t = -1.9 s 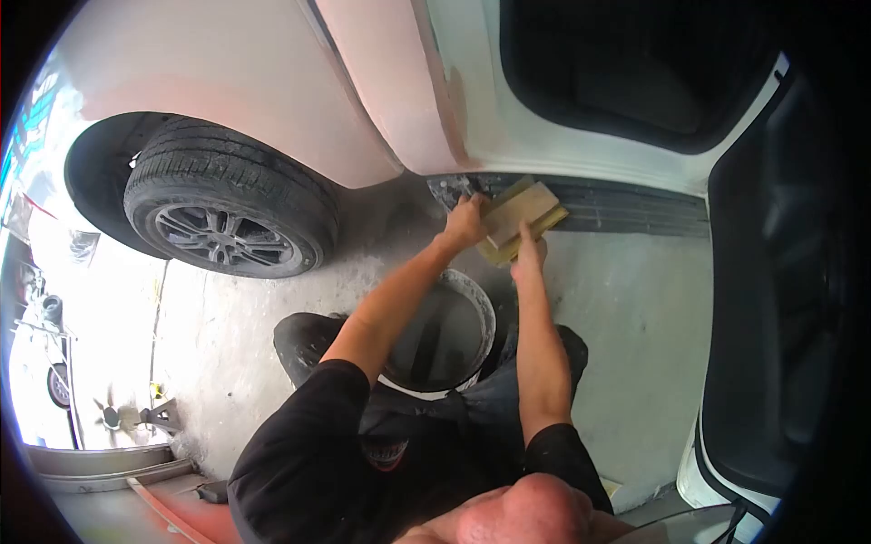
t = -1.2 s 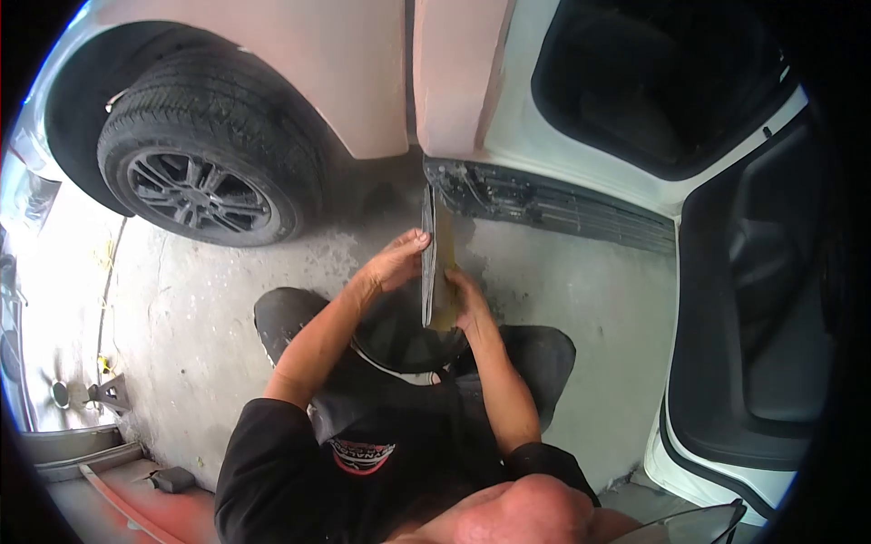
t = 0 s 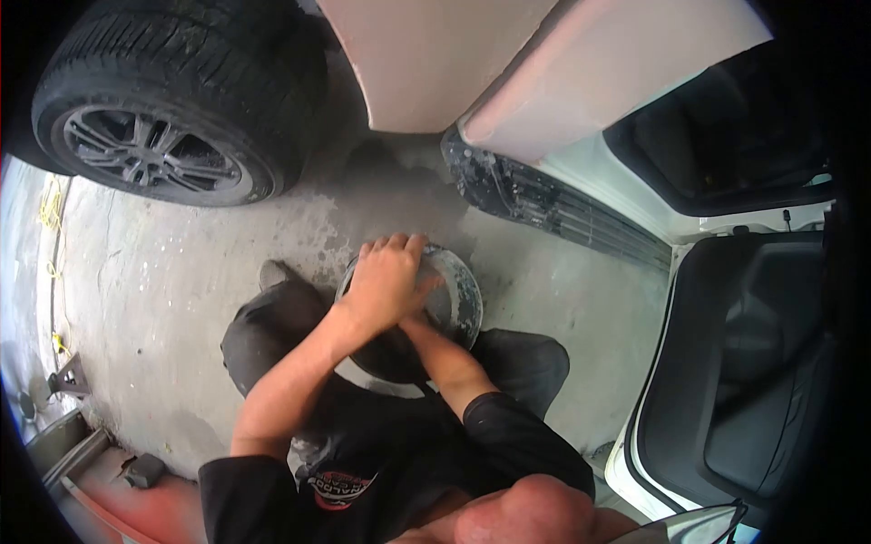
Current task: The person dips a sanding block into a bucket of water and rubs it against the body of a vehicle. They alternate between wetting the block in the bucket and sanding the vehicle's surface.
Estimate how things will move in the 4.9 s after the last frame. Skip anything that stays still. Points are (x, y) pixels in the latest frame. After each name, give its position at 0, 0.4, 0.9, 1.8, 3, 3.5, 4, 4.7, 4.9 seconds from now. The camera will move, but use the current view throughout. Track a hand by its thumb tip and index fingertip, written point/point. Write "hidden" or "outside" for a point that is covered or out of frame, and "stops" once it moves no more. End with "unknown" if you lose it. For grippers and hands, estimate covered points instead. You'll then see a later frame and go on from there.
sanding block wrapped in sandpaper: (428, 311) (423, 316) (486, 225) (522, 131) (560, 107) (525, 139) (524, 145) (491, 151) (566, 80)
left hand: (433, 284)/(419, 242) (433, 257)/(416, 218) (406, 157)/(396, 141) (469, 212)/(460, 192) (621, 541)/(627, 532) (432, 339)/(425, 319) (445, 339)/(434, 319) (451, 333)/(440, 314) (444, 341)/(432, 324)
right hand: (364, 291)/(393, 278) (386, 283)/(397, 282) (457, 264)/(493, 228) (493, 144)/(518, 131) (529, 133)/(562, 115) (502, 153)/(523, 143) (506, 153)/(533, 141) (480, 159)/(488, 147) (538, 121)/(553, 92)

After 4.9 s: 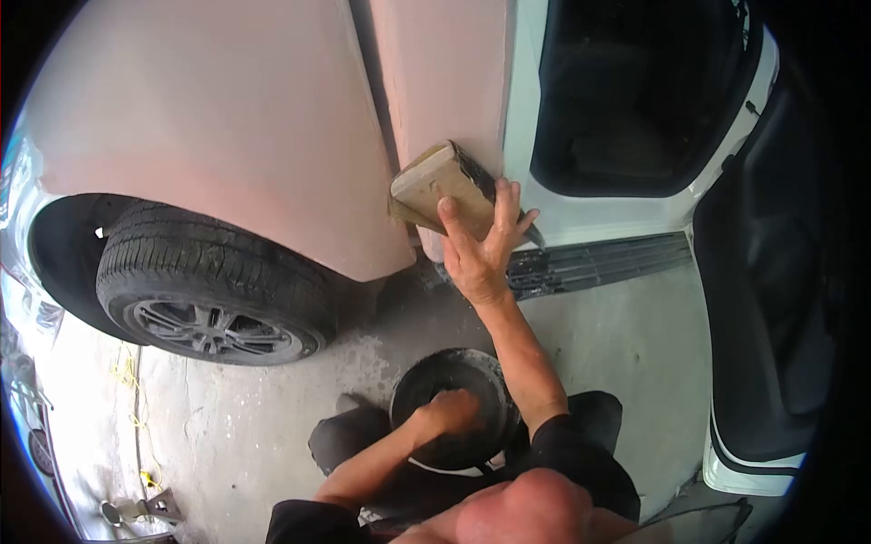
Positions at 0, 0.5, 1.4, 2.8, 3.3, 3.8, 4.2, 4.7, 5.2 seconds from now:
sanding block wrapped in sandpaper: (446, 193) (456, 245) (458, 260) (451, 248) (461, 266) (446, 232) (441, 240) (443, 225) (457, 254)
left hand: (478, 423)/(467, 413) (471, 419)/(463, 405) (479, 418)/(470, 404) (476, 418)/(475, 395) (479, 406)/(474, 387) (475, 415)/(469, 395) (473, 415)/(467, 396) (478, 419)/(472, 399) (480, 410)/(473, 388)
right hand: (449, 233)/(433, 214) (454, 257)/(447, 248) (458, 269)/(451, 261) (446, 260)/(442, 253) (458, 270)/(450, 265) (441, 251)/(433, 238) (438, 251)/(423, 245) (444, 250)/(431, 241) (462, 263)/(450, 259)

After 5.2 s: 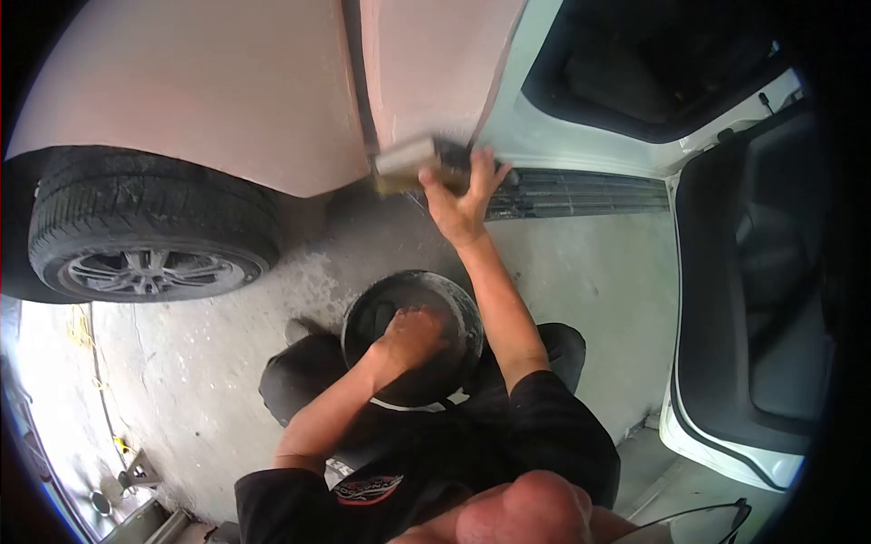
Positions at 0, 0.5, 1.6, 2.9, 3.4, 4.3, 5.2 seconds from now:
sanding block wrapped in sandpaper: (423, 166) (433, 169) (417, 171) (528, 237) (524, 215) (525, 228) (424, 297)
left hand: (442, 345)/(435, 320) (438, 343)/(433, 317) (434, 342)/(427, 313) (329, 445)/(332, 451) (311, 420)/(321, 427) (269, 375)/(280, 386) (296, 346)/(285, 293)
right hand: (427, 177)/(416, 172) (424, 180)/(421, 171) (420, 177)/(405, 178) (553, 223)/(544, 208) (546, 198)/(549, 188) (552, 213)/(542, 210) (409, 325)/(422, 329)

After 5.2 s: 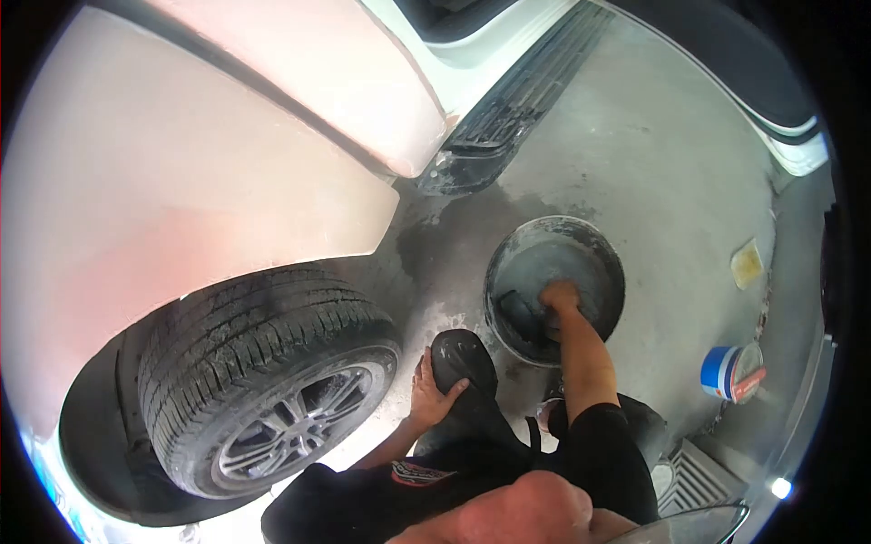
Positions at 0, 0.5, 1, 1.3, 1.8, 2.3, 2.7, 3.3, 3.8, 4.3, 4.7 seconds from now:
sanding block wrapped in sandpaper: (533, 256) (528, 296) (512, 261) (486, 211) (431, 96) (416, 95) (391, 134) (437, 53) (385, 130) (399, 75) (417, 57)
left hand: (466, 383)/(422, 349) (251, 138)/(227, 11) unknown
right hand: (544, 290)/(557, 285) (555, 264)/(551, 278) unknown

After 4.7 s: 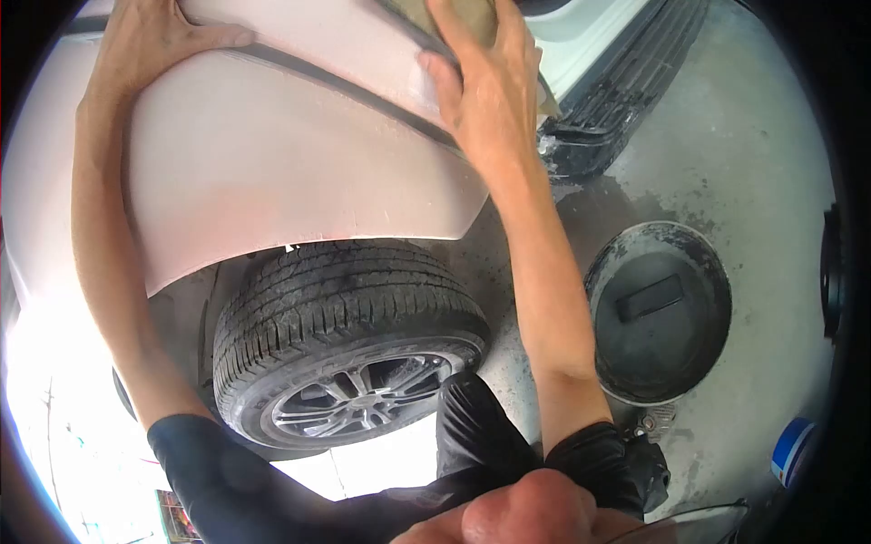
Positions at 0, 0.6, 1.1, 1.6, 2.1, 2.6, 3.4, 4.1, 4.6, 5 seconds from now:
sanding block wrapped in sandpaper: (452, 16) (453, 119) (523, 56) (524, 38) (509, 40) (480, 45) (467, 50) (545, 74) (509, 137) (512, 135)
right hand: (423, 76)/(420, 3) (439, 161)/(449, 105) (492, 106)/(516, 59) (493, 96)/(510, 46) (483, 87)/(506, 36) (450, 104)/(471, 49) (451, 105)/(469, 51) (508, 114)/(538, 75) (488, 160)/(517, 125) (490, 159)/(518, 126)

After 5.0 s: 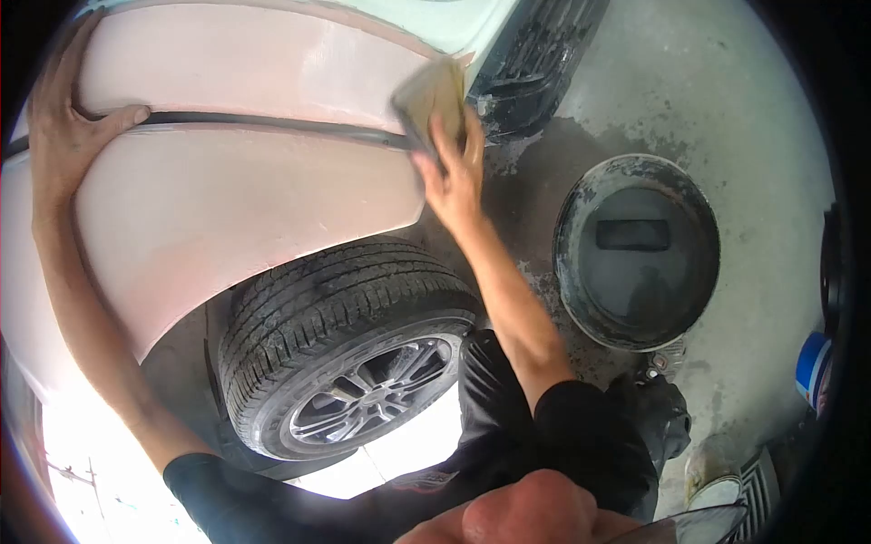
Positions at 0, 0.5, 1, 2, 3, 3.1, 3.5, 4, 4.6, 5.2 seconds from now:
sanding block wrapped in sandpaper: (431, 109) (457, 93) (473, 73) (454, 73) (485, 67) (474, 75) (479, 74) (469, 82) (476, 73) (488, 63)
left hand: (125, 106)/(98, 20) (125, 113)/(92, 45) (121, 125)/(88, 63) (121, 108)/(96, 31) (129, 98)/(102, 11) (124, 102)/(99, 16) (124, 109)/(98, 24) stops
right hand: (417, 139)/(435, 98) (431, 105)/(462, 65) (448, 71)/(477, 36) (437, 78)/(469, 46) (479, 49)/(507, 20) (447, 71)/(477, 41) (462, 55)/(488, 34) (458, 63)/(483, 42) (466, 48)/(488, 31) (472, 37)/(494, 22)

